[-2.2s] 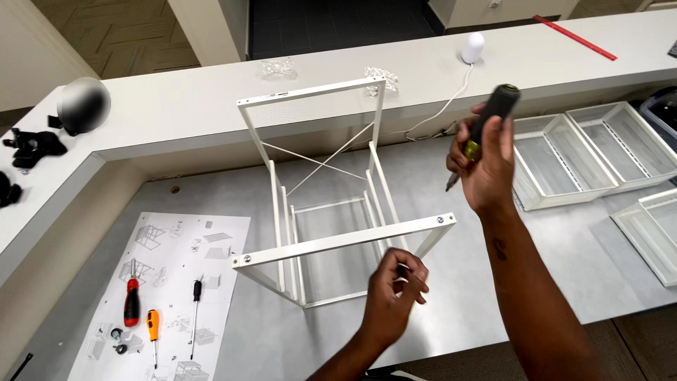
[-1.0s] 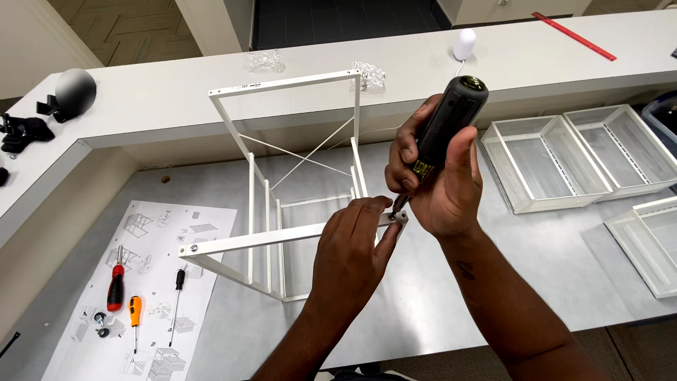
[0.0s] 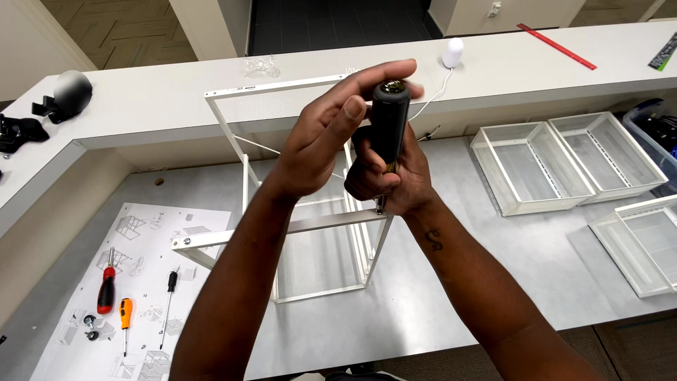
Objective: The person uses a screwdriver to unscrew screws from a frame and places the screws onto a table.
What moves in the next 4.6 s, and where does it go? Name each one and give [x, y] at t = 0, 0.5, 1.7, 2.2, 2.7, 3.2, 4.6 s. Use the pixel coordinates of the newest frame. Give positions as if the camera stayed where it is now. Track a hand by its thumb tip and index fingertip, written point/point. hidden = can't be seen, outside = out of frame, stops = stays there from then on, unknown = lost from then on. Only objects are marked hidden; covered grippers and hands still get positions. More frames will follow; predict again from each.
black screwdriver with yellow-green collar: [387, 138] [370, 148] [377, 148] [374, 153] [376, 148] [370, 146] [387, 141]
small silver screw: [380, 212] [379, 211] [371, 218] [366, 220] hidden hidden [374, 211]
left hand: [355, 99]/[401, 59] [379, 120]/[359, 90] [371, 119]/[398, 78] [364, 130]/[395, 91] [385, 130]/[361, 89] [391, 137]/[367, 97] [395, 125]/[397, 76]
right hand: [391, 112]/[381, 169] [395, 134]/[354, 173] [405, 134]/[369, 159] [396, 149]/[373, 159] [396, 149]/[377, 137] [389, 155]/[382, 129] [409, 144]/[381, 140]

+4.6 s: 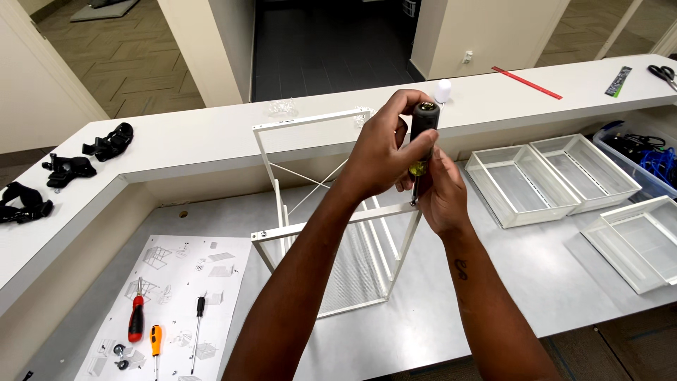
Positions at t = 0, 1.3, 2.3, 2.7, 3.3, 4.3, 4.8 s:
black screwdriver with yellow-green collar: [421, 148] [425, 152] [441, 145] [436, 141] [382, 190] [251, 352] [254, 343]
left hand: [434, 133]/[431, 102] [437, 157]/[434, 117] [411, 207]/[414, 202] [415, 206]/[408, 196] [288, 286]/[288, 286] [188, 372]/[187, 370] [194, 359]/[196, 355]
right hand: [435, 152]/[412, 151] [436, 146]/[415, 150] [461, 143]/[453, 130] [458, 135]/[431, 129] [390, 202]/[369, 175] [252, 350]/[254, 342] [258, 342]/[261, 331]

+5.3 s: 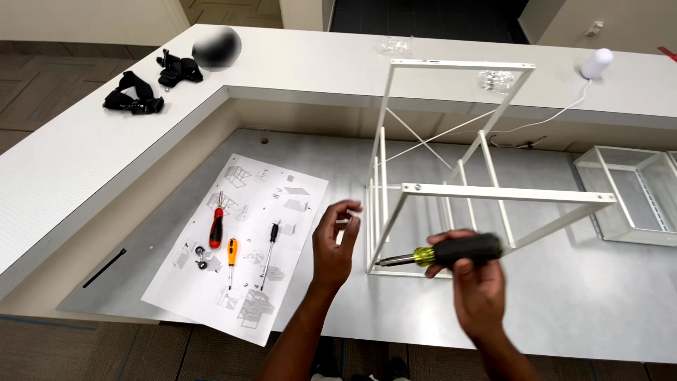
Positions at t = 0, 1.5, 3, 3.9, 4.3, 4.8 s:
black screwdriver with yellow-green collar: [442, 253] [449, 134] [452, 123] [437, 123] [440, 129] [427, 126]
left hand: [355, 216]/[359, 208] [425, 192]/[417, 179] stops
right hand: [460, 259]/[450, 236] [474, 124]/[434, 101] [478, 92]/[436, 97] [448, 96]/[436, 72] [471, 92]/[428, 91] [441, 84]/[407, 80]

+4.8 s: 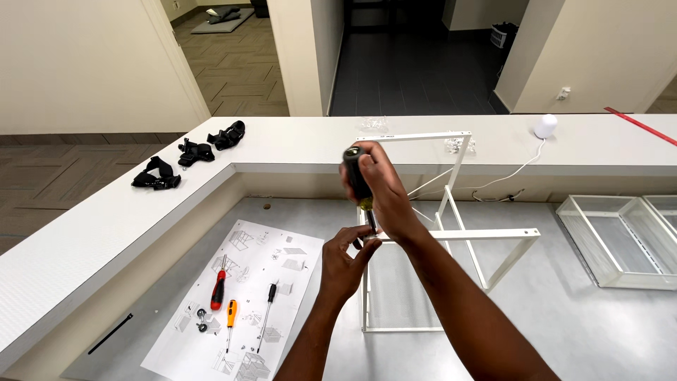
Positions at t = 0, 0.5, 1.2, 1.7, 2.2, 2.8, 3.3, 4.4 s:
black screwdriver with yellow-green collar: [361, 187] [385, 184] [381, 187] [383, 191] [391, 188] [386, 187] [387, 188] [375, 187]
right hand: [363, 159]/[345, 157] [407, 139]/[372, 172] [409, 142]/[372, 181] [407, 148]/[372, 183] [420, 152]/[378, 175] [407, 158]/[371, 169] [410, 161]/[377, 167] [392, 163]/[363, 168]

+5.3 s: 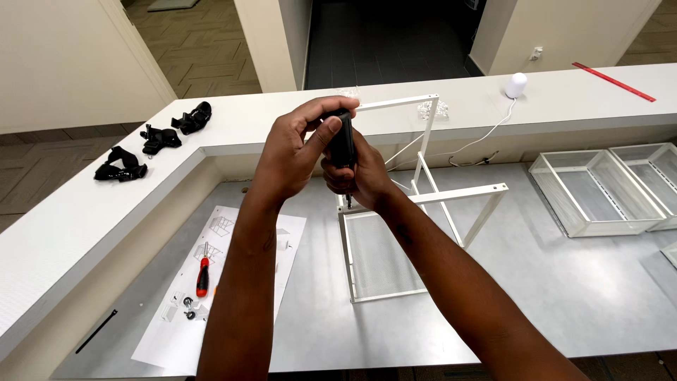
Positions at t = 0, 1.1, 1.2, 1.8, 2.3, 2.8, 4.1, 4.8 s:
black screwdriver with yellow-green collar: [343, 151] [327, 159] [328, 158] [349, 152] [342, 153] [342, 158] [341, 155] [355, 146]
left hand: [339, 118]/[354, 101] [354, 124]/[316, 128] [358, 121]/[326, 125] [377, 123]/[353, 110] [364, 124]/[328, 111] [368, 142]/[336, 116] [358, 130]/[341, 103] [353, 158]/[336, 137]
right hand: [348, 125]/[327, 156] [335, 163]/[320, 150] [336, 159]/[320, 149] [350, 150]/[335, 143] [337, 161]/[329, 149] [349, 172]/[337, 145] [349, 163]/[342, 140] [359, 149]/[349, 135]

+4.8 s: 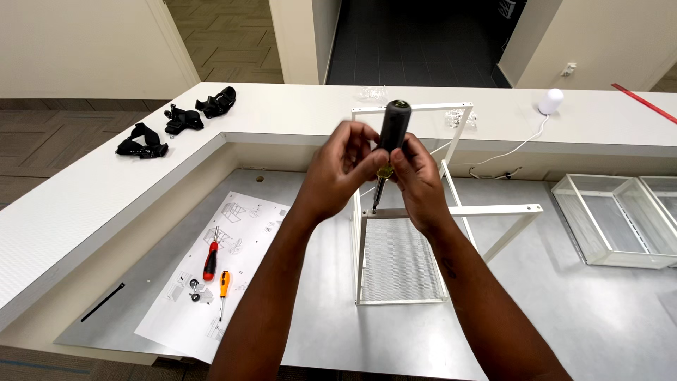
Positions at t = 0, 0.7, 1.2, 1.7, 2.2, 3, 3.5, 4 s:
black screwdriver with yellow-green collar: [389, 150] [409, 153] [368, 209] [321, 293] [336, 306] [577, 274] [563, 232] [560, 231]
left hand: [387, 162]/[371, 139] [380, 214]/[377, 210] [319, 265]/[320, 263] [246, 330]/[247, 330] [237, 328]/[235, 327] [376, 227]/[378, 212] [385, 222]/[386, 213] [400, 229]/[394, 218]
right hand: [393, 153]/[383, 138] [418, 161]/[398, 142] [375, 216]/[360, 196] [323, 287]/[315, 282] [337, 299]/[332, 296] [556, 245]/[562, 259] [553, 212]/[560, 217] [555, 214]/[547, 211]

